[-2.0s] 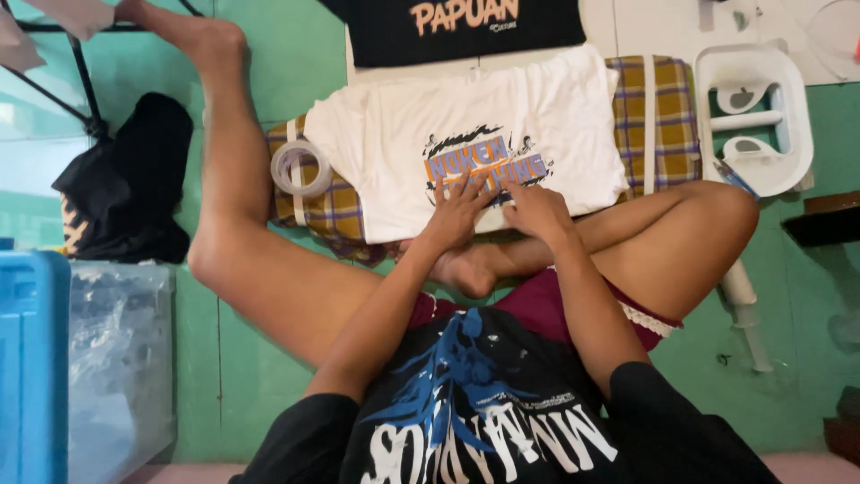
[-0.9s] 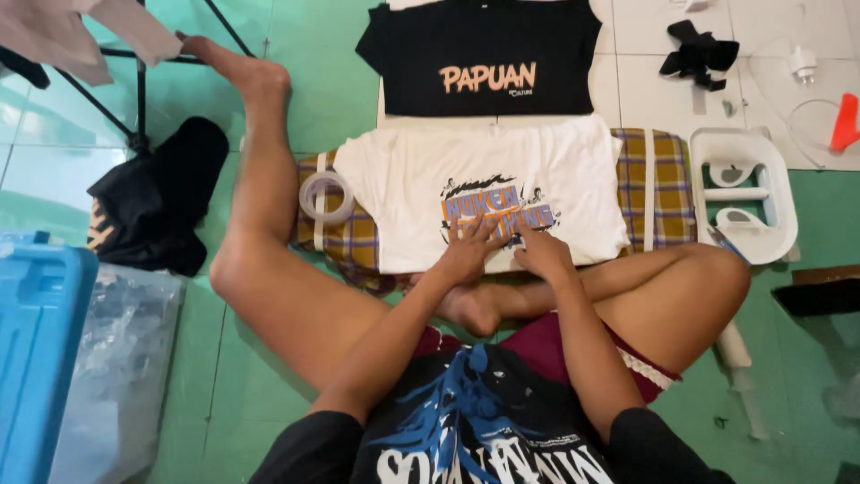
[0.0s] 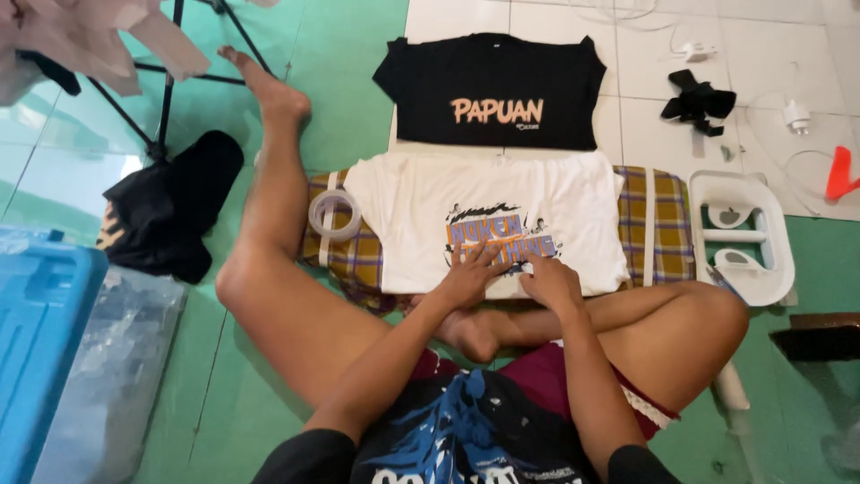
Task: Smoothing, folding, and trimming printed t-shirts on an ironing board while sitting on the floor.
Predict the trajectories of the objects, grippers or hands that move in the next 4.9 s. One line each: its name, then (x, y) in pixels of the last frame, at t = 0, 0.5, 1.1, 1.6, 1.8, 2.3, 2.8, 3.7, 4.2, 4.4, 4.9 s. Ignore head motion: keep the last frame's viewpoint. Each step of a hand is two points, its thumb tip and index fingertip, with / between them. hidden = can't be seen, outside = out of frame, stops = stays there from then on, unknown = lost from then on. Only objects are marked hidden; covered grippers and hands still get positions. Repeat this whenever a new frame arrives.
left hand: (475, 283)/(510, 266) (492, 287)/(510, 266) (496, 291)/(512, 266) (496, 290)/(513, 264) (496, 289)/(512, 264) (494, 291)/(510, 265) (495, 290)/(511, 265) (507, 299)/(509, 256) (512, 290)/(504, 247) (510, 273)/(495, 240) (495, 263)/(470, 223)
right hand: (523, 274)/(523, 257) (526, 270)/(529, 249) (525, 272)/(524, 246) (524, 269)/(528, 247) (528, 270)/(531, 245) (532, 273)/(533, 248) (538, 275)/(533, 255) (549, 266)/(536, 252) (547, 264)/(537, 250) (541, 269)/(533, 247) (543, 272)/(535, 244)

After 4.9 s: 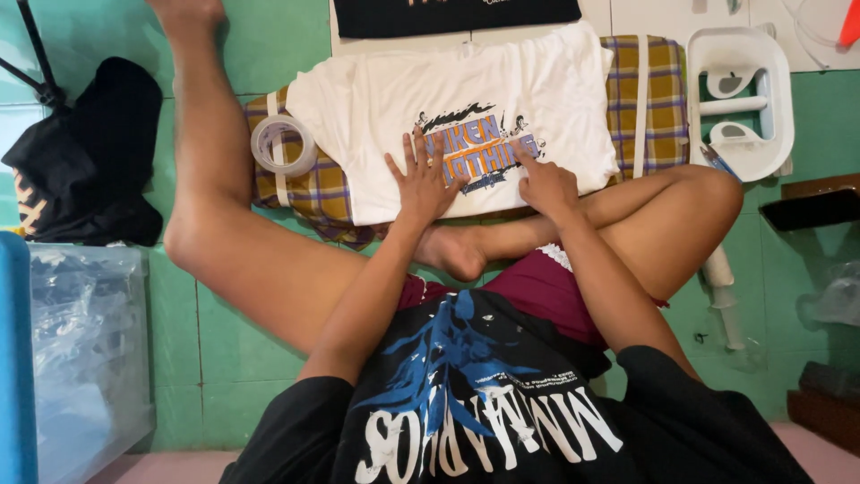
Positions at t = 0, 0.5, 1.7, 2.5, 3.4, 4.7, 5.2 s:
left hand: (472, 176)/(439, 134) (469, 177)/(438, 136) (470, 195)/(439, 135) (485, 202)/(488, 168) (482, 202)/(478, 154) (482, 207)/(464, 145) (481, 208)/(462, 140)
right hand: (526, 179)/(514, 148) (530, 180)/(527, 146) (552, 168)/(544, 144) (552, 161)/(540, 149) (533, 181)/(519, 169) (514, 193)/(494, 165) (509, 194)/(491, 170)

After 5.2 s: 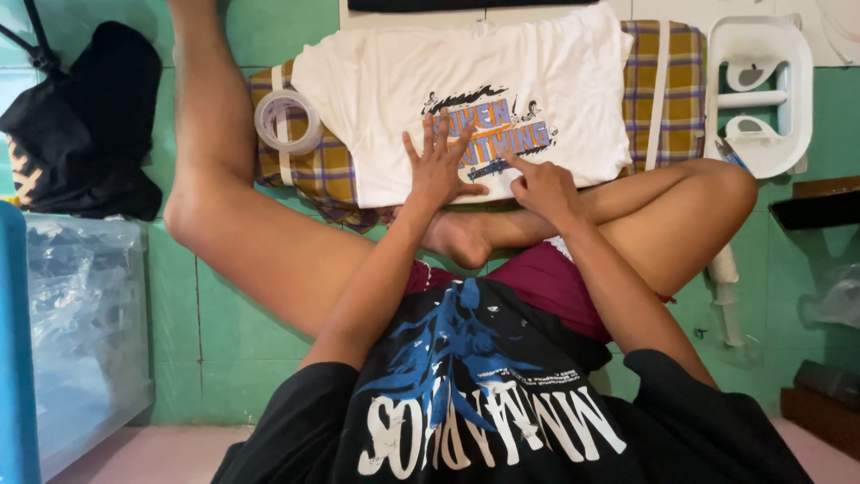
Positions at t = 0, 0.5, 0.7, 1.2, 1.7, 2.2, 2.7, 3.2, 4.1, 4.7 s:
white printed t-shirt: (474, 106) (474, 106) (474, 106) (474, 106) (474, 106) (474, 106) (474, 106) (474, 106) (478, 116) (485, 121)
left hand: (489, 194)/(473, 123) (490, 195)/(473, 121) (488, 197)/(474, 123) (484, 198)/(453, 116) (479, 200)/(449, 114) (437, 131)/(427, 90) (452, 122)/(425, 85) (462, 88)/(451, 42) (372, 34)/(368, 41) (371, 81)/(363, 78)
right hand: (519, 181)/(501, 156) (531, 181)/(510, 154) (527, 177)/(508, 154) (509, 197)/(495, 164) (505, 201)/(482, 173) (441, 147)/(431, 108) (511, 137)/(525, 90) (468, 103)/(466, 56) (582, 24)/outside (612, 64)/(645, 2)

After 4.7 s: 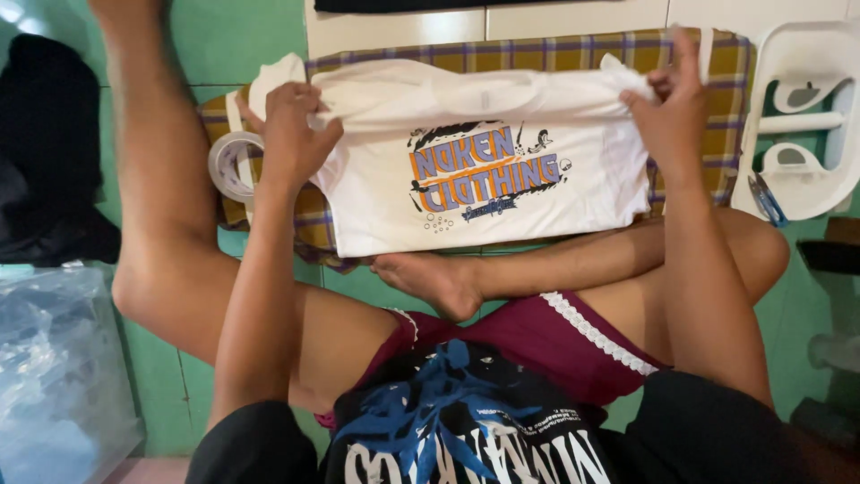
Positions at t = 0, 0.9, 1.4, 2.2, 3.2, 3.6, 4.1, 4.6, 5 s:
blue thread snips: (766, 200) (766, 200) (766, 200) (766, 200) (778, 186) (686, 94) (534, 132) (524, 129) (519, 126)
left hand: (335, 121)/(326, 114) (495, 106)/(495, 104) (514, 114)/(512, 101) (502, 106)/(502, 105) (493, 116)/(491, 111) stops
right hand: (626, 98)/(675, 27) (511, 118)/(547, 45) (527, 106)/(546, 62) (750, 141)/(763, 159) (758, 190)/(778, 193) (681, 72)/(677, 84) (523, 109)/(515, 135) (512, 111)/(500, 134) (508, 109)/(498, 131)

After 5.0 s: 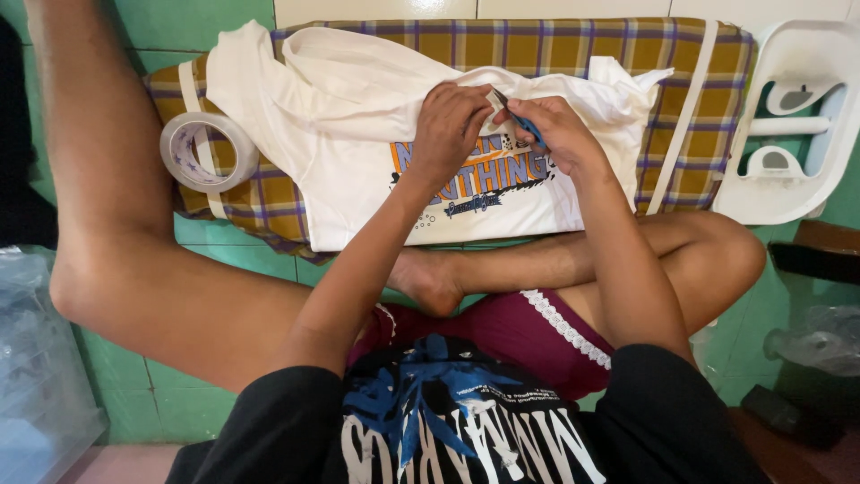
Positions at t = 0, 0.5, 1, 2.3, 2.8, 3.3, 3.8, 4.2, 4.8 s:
white printed t-shirt: (450, 148) (451, 148) (453, 150) (464, 156) (466, 163) (456, 166) (463, 144) (466, 145) (486, 70)
blue thread snips: (520, 120) (531, 120) (538, 130) (547, 139) (679, 92) (644, 136) (704, 124) (621, 181) outside
left hand: (490, 108)/(488, 108) (485, 105)/(483, 104) (485, 106)/(483, 105) (338, 67)/(342, 52) (411, 144)/(419, 122) (349, 137)/(352, 98) (320, 117)/(289, 152) (342, 220)/(318, 212) outside
right hand: (509, 99)/(497, 123) (517, 100)/(502, 117) (527, 110)/(511, 131) (538, 115)/(512, 138) (644, 77)/(662, 56) (604, 172)/(639, 87) (690, 98)/(702, 145) (597, 203)/(630, 192) (784, 12)/outside

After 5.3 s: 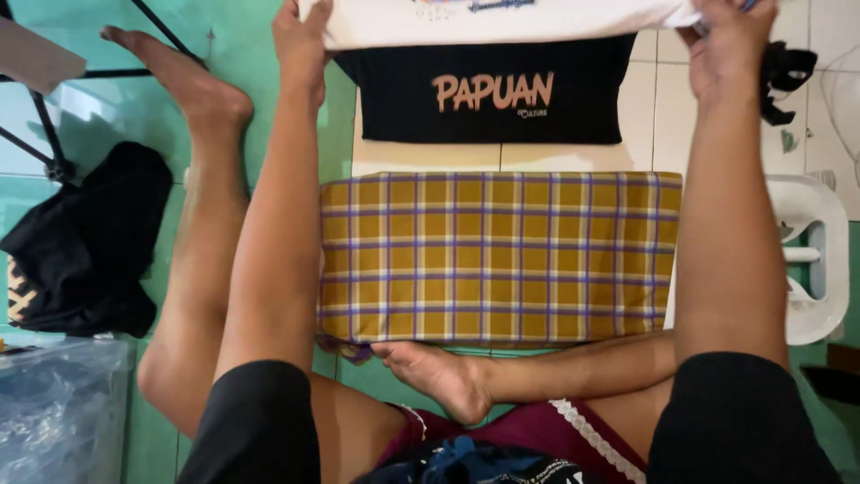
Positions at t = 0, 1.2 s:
white printed t-shirt: (497, 20) (495, 97)
left hand: (328, 0)/(320, 6) (378, 218)/(381, 220)
right hand: outside (716, 209)/(719, 212)

